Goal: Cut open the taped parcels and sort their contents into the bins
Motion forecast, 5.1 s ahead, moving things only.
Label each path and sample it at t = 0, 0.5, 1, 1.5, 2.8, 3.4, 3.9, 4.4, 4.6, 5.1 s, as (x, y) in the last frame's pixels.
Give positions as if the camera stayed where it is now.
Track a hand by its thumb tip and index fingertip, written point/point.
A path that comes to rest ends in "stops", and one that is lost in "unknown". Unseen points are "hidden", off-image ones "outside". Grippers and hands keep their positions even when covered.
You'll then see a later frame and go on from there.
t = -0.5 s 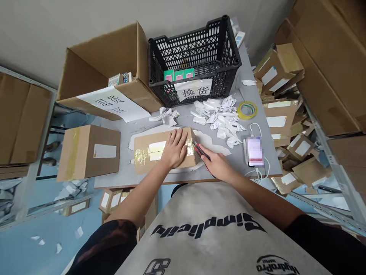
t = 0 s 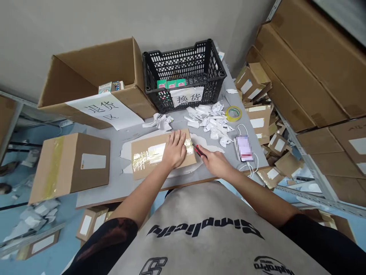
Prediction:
small taped cardboard parcel: (164, 154) (162, 155) (162, 155) (162, 156) (172, 149) (165, 153) (160, 155) (165, 156) (159, 157) (158, 144)
red and black utility knife: (200, 153) (199, 155) (199, 159) (211, 169) (205, 153) (201, 149) (194, 144) (202, 147) (192, 140) (186, 164)
left hand: (184, 147)/(186, 134) (184, 148)/(185, 135) (184, 148)/(185, 135) (186, 151)/(186, 137) (187, 168)/(194, 136) (140, 165)/(129, 156) (144, 179)/(134, 166) (118, 159)/(122, 157) (145, 171)/(148, 167) (154, 148)/(149, 136)
right hand: (203, 157)/(198, 146) (202, 160)/(198, 148) (202, 165)/(199, 152) (208, 165)/(208, 153) (203, 150)/(199, 141) (194, 153)/(197, 148) (185, 148)/(193, 146) (190, 152)/(200, 150) (183, 148)/(191, 144) (178, 168)/(178, 159)

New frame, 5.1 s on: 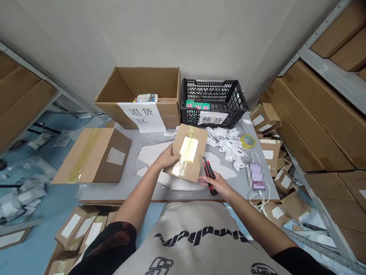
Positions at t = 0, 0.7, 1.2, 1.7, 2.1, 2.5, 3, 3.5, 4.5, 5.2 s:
small taped cardboard parcel: (186, 153) (186, 163) (187, 163) (184, 164) (189, 164) (190, 164) (189, 163) (187, 164) (183, 166) (184, 168)
red and black utility knife: (210, 176) (220, 151) (221, 178) (219, 182) (222, 178) (221, 177) (224, 179) (224, 192) (214, 166) (183, 165)
left hand: (181, 156)/(177, 144) (178, 163)/(173, 148) (191, 163)/(194, 146) (194, 189)/(208, 159) stops
right hand: (203, 178)/(202, 170) (215, 152)/(216, 146) (215, 177)/(216, 172) (218, 178)/(215, 176) (220, 174)/(217, 163) (219, 173)/(216, 163) (220, 178)/(217, 167) (220, 189)/(216, 176) (206, 169)/(212, 166) (185, 169)/(184, 164)

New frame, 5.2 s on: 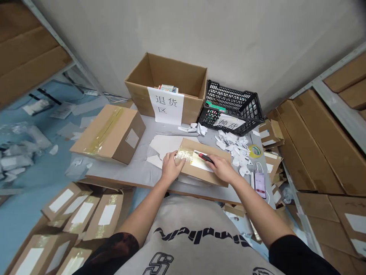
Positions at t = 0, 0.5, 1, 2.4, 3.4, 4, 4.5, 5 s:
red and black utility knife: (205, 158) (189, 153) (188, 153) (221, 163) (237, 170) (245, 176) (241, 157) (236, 149)
left hand: (184, 159)/(178, 151) (179, 162)/(181, 156) (178, 162)/(181, 156) (202, 168)/(203, 159) (200, 167)/(203, 160) (200, 168)/(205, 159) (204, 166)/(205, 158) (204, 174)/(206, 160)
right hand: (208, 162)/(205, 158) (193, 157)/(185, 149) (195, 156)/(184, 151) (226, 168)/(215, 162) (246, 173)/(233, 168) (244, 176)/(245, 166) (233, 161)/(244, 148) (229, 159)/(234, 139)

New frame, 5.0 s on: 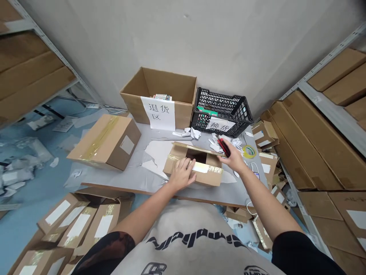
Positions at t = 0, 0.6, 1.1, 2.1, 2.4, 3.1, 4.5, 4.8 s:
small taped cardboard parcel: (193, 163) (194, 162) (197, 148) (195, 153) (197, 163) (196, 158) (203, 155) (201, 156)
red and black utility knife: (224, 147) (224, 164) (233, 166) (228, 169) (226, 171) (224, 171) (233, 174) (234, 175)
left hand: (195, 173)/(196, 160) (177, 152)/(171, 147) (174, 159)/(171, 148) (177, 171)/(173, 160) unknown
right hand: (218, 158)/(221, 138) (216, 165)/(220, 163) (230, 159)/(231, 163) (220, 169)/(224, 170) (217, 172)/(220, 173) (219, 167)/(218, 165) (228, 166)/(224, 168) (228, 167)/(225, 169)

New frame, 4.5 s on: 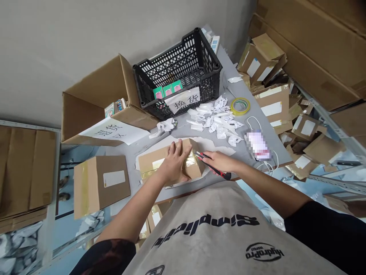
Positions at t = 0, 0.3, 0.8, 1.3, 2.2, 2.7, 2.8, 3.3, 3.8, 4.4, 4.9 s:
small taped cardboard parcel: (170, 162) (169, 163) (168, 164) (169, 165) (169, 166) (169, 167) stops
red and black utility knife: (213, 165) (214, 168) (213, 171) (215, 177) (214, 170) (213, 171) (213, 169) (214, 173) (216, 176) (217, 183) (209, 163)
right hand: (203, 160)/(202, 161) (201, 162)/(202, 163) (201, 167)/(204, 168) (204, 170)/(205, 171) (204, 162)/(204, 163) (201, 162)/(201, 163) (200, 162)/(201, 164) (200, 166)/(204, 167) (201, 169)/(204, 170) (200, 175)/(203, 175) (199, 162)/(205, 156)

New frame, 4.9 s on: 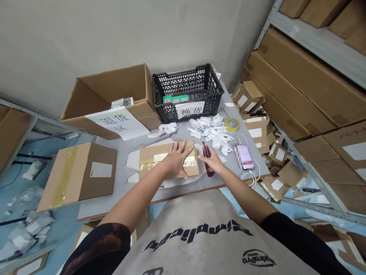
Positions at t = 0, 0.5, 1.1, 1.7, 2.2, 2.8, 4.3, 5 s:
small taped cardboard parcel: (169, 161) (169, 161) (167, 164) (165, 160) (162, 153) (160, 159) (180, 153) (180, 153)
red and black utility knife: (208, 160) (205, 161) (203, 157) (190, 146) (192, 162) (192, 142) (216, 162) (214, 163)
left hand: (187, 180)/(193, 147) (185, 180)/(195, 148) (175, 178)/(171, 159) (164, 172)/(164, 169) (167, 152)/(152, 141) (161, 162)/(158, 149) (190, 175)/(199, 145) (191, 176)/(197, 145)
right hand: (200, 157)/(205, 154) (197, 157)/(201, 154) (193, 156)/(200, 152) (183, 155)/(188, 145) (182, 160)/(186, 156) (184, 141)/(185, 137) (207, 155)/(207, 156) (203, 154)/(207, 157)

